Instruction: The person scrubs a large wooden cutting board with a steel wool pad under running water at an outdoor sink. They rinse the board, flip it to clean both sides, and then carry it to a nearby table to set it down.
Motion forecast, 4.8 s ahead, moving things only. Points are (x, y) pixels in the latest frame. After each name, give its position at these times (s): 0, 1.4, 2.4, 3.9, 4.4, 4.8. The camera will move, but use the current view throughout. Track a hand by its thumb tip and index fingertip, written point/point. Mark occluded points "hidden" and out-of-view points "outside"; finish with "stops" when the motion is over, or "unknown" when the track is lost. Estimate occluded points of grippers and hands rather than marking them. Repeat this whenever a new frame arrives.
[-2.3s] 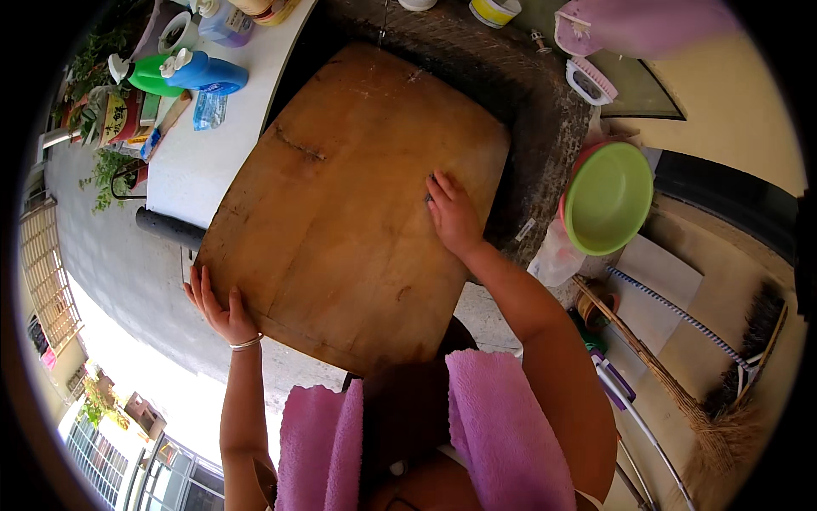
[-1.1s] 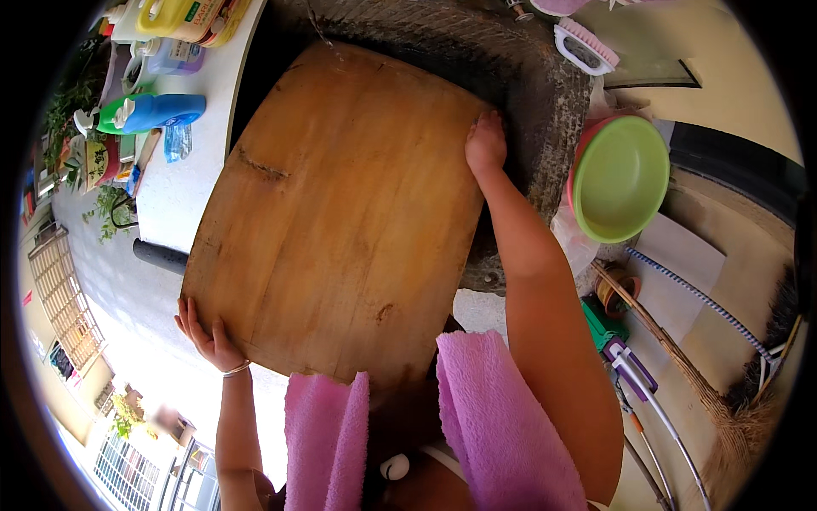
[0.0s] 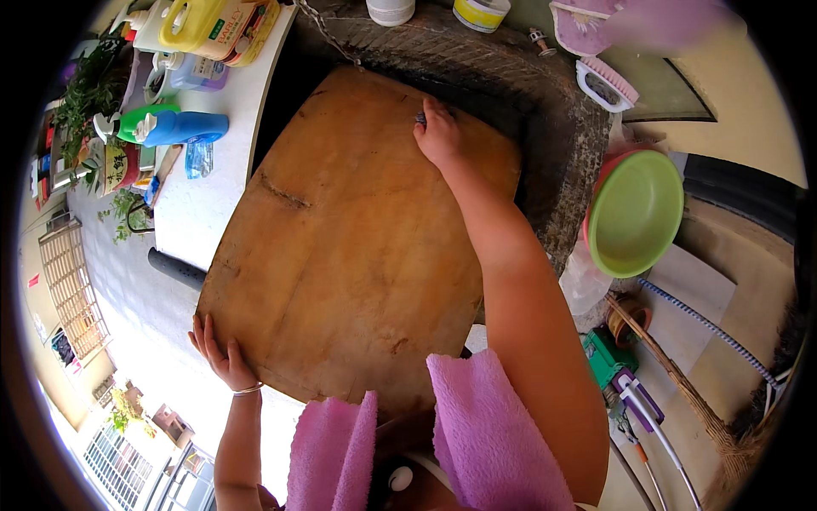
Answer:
large wooden cutting board: (359, 236) (356, 269) (354, 275) (351, 283) (343, 297) (324, 305)
steel wool pad: (423, 120) (438, 192) (442, 294) (413, 377) (371, 362) (376, 393)
right hand: (423, 123)/(433, 106) (428, 208)/(435, 186) (443, 307)/(446, 283) (421, 372)/(421, 347) (363, 383)/(348, 359) (370, 410)/(347, 389)

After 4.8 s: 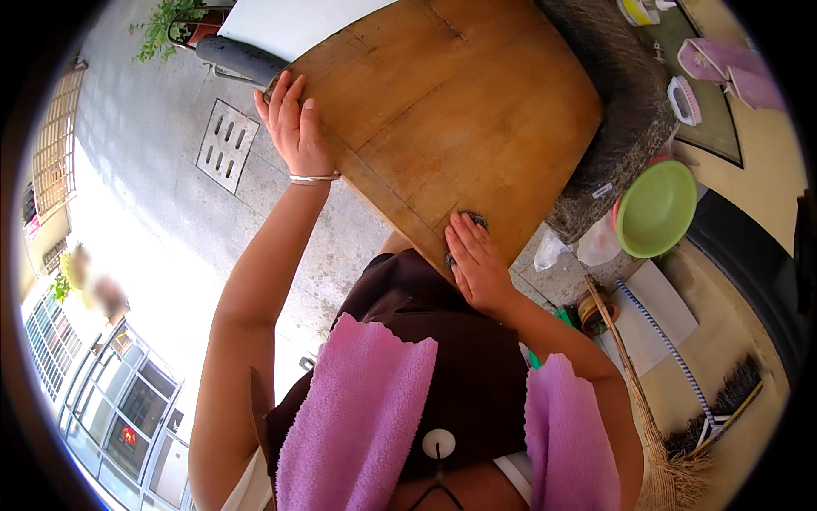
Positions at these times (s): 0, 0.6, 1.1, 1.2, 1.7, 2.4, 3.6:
large wooden cutting board: (447, 121) (431, 110) (430, 106) (430, 106) (430, 106) (476, 103) (481, 93)
steel wool pad: (467, 230) (377, 156) (325, 129) (284, 66) (275, 91) (386, 88) (428, 106)
left hand: (307, 100)/(306, 77) (269, 118)/(287, 73) (260, 207)/(281, 178) (275, 214)/(291, 184) (295, 180)/(297, 163) (307, 85)/(308, 89) (332, 97)/(326, 98)
right hand: (443, 253)/(435, 216) (363, 205)/(347, 171) (332, 163)/(313, 142) (289, 109)/(270, 91) (269, 104)/(259, 89) (377, 113)/(371, 91) (432, 119)/(428, 91)

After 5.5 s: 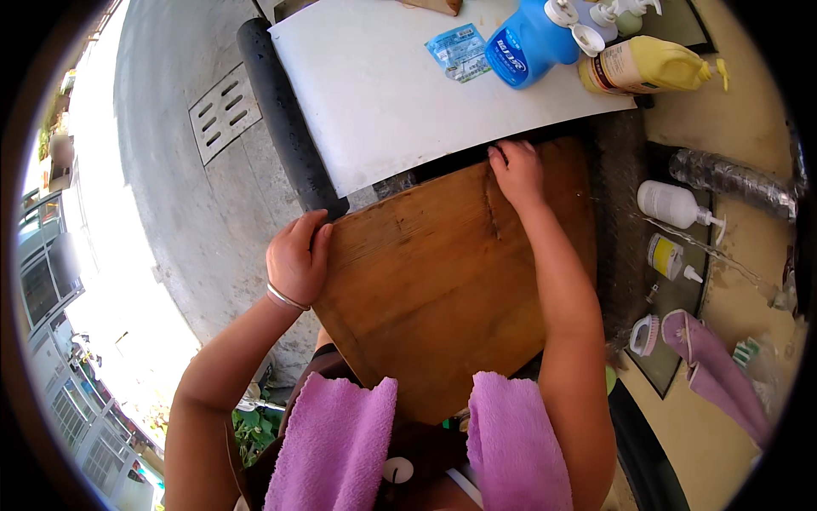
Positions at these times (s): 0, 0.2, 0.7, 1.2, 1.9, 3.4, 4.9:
large wooden cutting board: (460, 275) (437, 286) (444, 305) (472, 292) (495, 280) (457, 290) (445, 302)
steel wool pad: (508, 148) (506, 155) (441, 179) (456, 303) (574, 289) (513, 346) hidden
left hand: (325, 227)/(323, 215) (317, 217)/(320, 208) (296, 221)/(308, 198) (315, 214)/(315, 199) (310, 207)/(305, 192) (315, 215)/(300, 205) (272, 324)/(279, 323)
right hand: (499, 146)/(504, 143) (484, 156)/(492, 152) (416, 196)/(424, 172) (449, 319)/(461, 298) (571, 293)/(581, 288) (498, 349)/(514, 339) (381, 372)/(388, 359)

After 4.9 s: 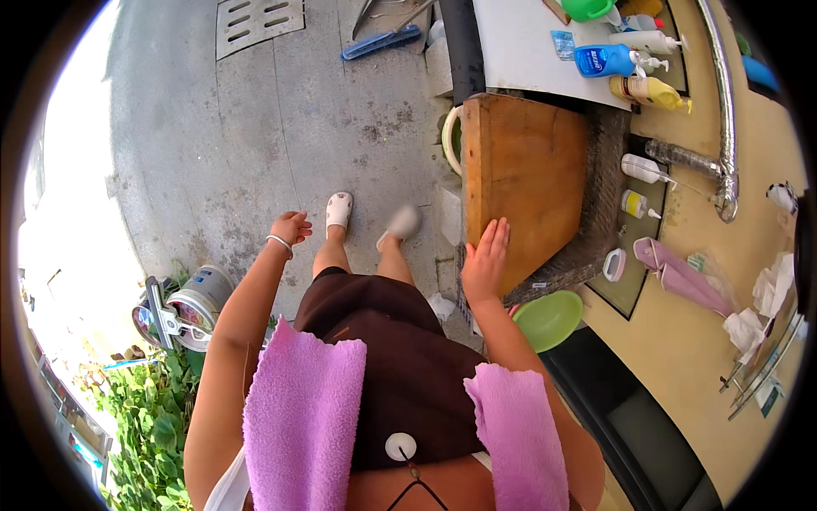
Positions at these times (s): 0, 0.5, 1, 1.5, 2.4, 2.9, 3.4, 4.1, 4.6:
large wooden cutting board: (523, 185) (523, 185) (526, 195) (503, 197) (493, 187) (497, 182) (490, 178) (494, 185) (494, 189)
steel wool pad: hidden (502, 232) (513, 260) (494, 270) (548, 262) (561, 255) (567, 254) (564, 254) (567, 274)
left hand: (305, 211)/(306, 215) (410, 189)/(404, 191) (477, 216)/(481, 195) (407, 224)/(418, 190) (348, 154)/(331, 161) (366, 166)/(350, 167) (355, 108)/(345, 113) (462, 69)/(426, 56) (453, 80)/(422, 76)
right hand: (467, 241)/(494, 217) (465, 245)/(490, 221) (504, 259)/(526, 248) (485, 267)/(510, 257) (548, 254)/(561, 254) (562, 253)/(572, 249) (568, 243)/(575, 253) (564, 242)/(570, 250) (567, 260)/(571, 262)

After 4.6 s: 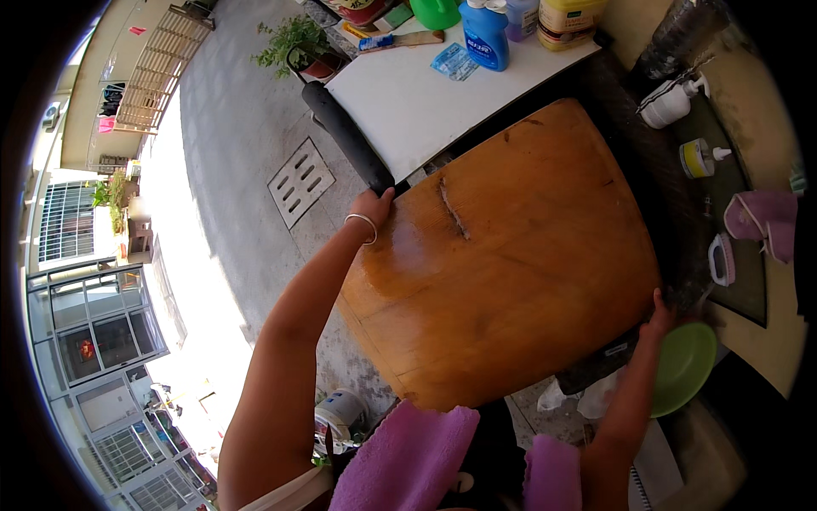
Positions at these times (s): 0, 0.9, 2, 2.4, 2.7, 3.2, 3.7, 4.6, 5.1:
large wooden cutting board: (504, 262) (505, 261) (495, 265) (486, 275) (475, 293) (472, 293) (484, 285) (475, 291) (476, 289)
steel wool pad: (666, 304) (668, 294) (658, 293) (648, 317) (646, 325) (634, 322) (592, 307) (594, 297) (610, 266)
left hand: (392, 188)/(375, 200) (398, 190)/(379, 197) (381, 183)/(364, 198) (360, 196)/(352, 208) (363, 221)/(358, 229) (358, 220)/(352, 224) (353, 219)/(347, 222) (334, 343)/(352, 338) (322, 331)/(326, 346)
right hand: (658, 287)/(669, 284) (657, 284)/(669, 281) (650, 282)/(659, 285) (641, 306)/(652, 305) (636, 317)/(651, 316) (623, 318)/(642, 306) (575, 310)/(594, 295) (578, 303)/(596, 285) (602, 282)/(615, 261)

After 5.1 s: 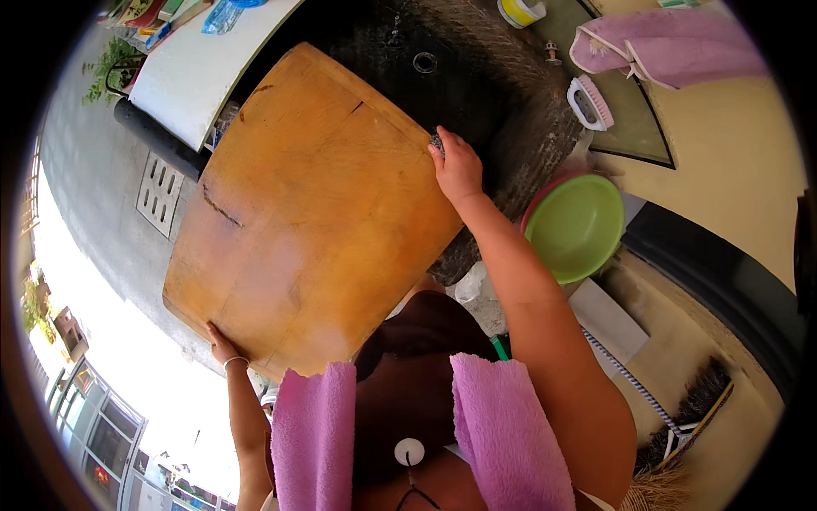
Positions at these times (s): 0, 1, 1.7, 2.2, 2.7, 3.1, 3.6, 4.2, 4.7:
steel wool pad: (438, 142) (448, 161) (446, 149) (468, 185) (457, 150) (455, 179) (432, 225) (408, 180) (446, 116)
left hand: (207, 321)/(223, 332) (199, 319)/(215, 330) (199, 318)/(216, 329) (201, 322)/(217, 331) (200, 317)/(216, 328) (202, 319)/(218, 332) (203, 320)/(220, 330) (206, 319)/(223, 328) (221, 318)/(242, 327)
right hand: (435, 160)/(443, 136) (443, 174)/(452, 151) (450, 169)/(451, 144) (462, 193)/(465, 171) (453, 172)/(461, 148) (446, 197)/(457, 175) (438, 228)/(442, 204) (395, 209)/(403, 182) (433, 122)/(448, 104)

